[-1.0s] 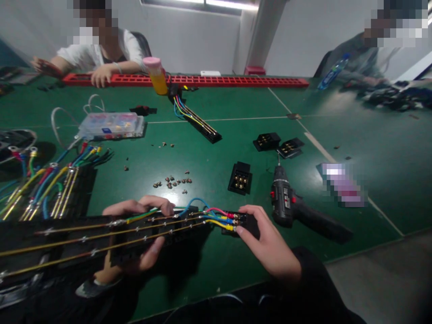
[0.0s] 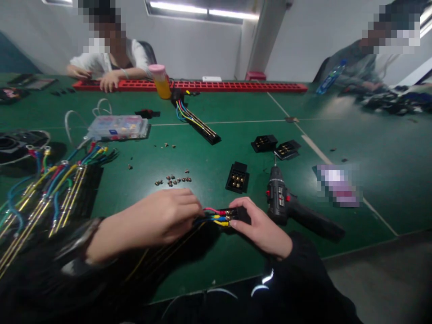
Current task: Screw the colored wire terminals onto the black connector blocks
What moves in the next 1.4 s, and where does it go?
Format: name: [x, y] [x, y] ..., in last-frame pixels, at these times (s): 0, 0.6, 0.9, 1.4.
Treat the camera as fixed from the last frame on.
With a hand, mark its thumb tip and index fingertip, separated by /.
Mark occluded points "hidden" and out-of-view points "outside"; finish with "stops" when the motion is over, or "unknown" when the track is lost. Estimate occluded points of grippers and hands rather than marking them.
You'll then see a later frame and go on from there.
black strip with brass rails, colored wires and connector block: [165, 258] [170, 262] [169, 265] [174, 269]
left hand: [205, 220]/[214, 217] [229, 223]/[231, 211] [228, 223]/[230, 212] [218, 226]/[215, 228]

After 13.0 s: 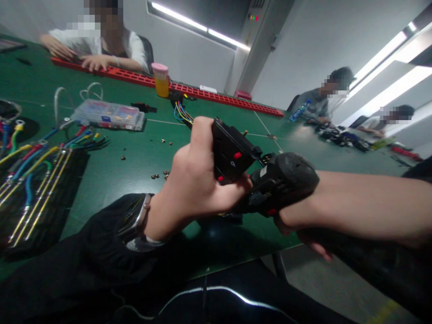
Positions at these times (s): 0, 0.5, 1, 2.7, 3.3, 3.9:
left hand: [245, 171]/[239, 137] [246, 169]/[239, 136] [245, 167]/[243, 135] [242, 163]/[242, 135] stops

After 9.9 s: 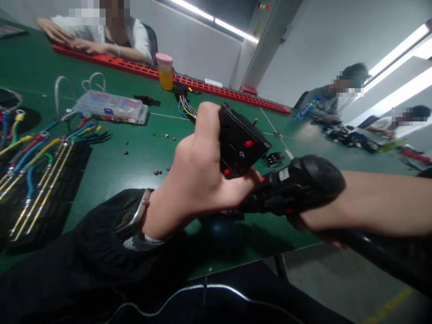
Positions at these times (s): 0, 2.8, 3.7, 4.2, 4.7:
black strip with brass rails, colored wires and connector block: [236, 147] hidden [363, 280] [260, 164] [263, 175]
black strip with brass rails, colored wires and connector block: [188, 108] [188, 108] [188, 108] [188, 108] [198, 113]

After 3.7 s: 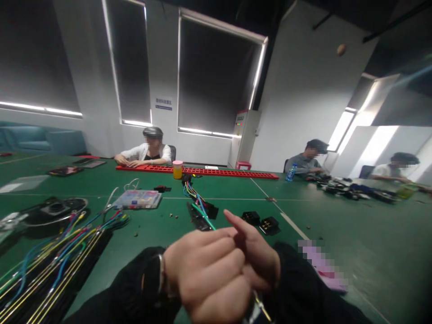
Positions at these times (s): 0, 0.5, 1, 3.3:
black strip with brass rails, colored wires and connector block: [255, 308] [222, 234] [242, 244] [214, 212]
black strip with brass rails, colored wires and connector block: [196, 198] [196, 198] [196, 195] [199, 214]
left hand: [247, 279]/[239, 284] [240, 281]/[247, 281] [206, 211]/[211, 208] outside
right hand: [222, 220]/[219, 247] [227, 231]/[225, 234] [229, 227]/[229, 226] unknown

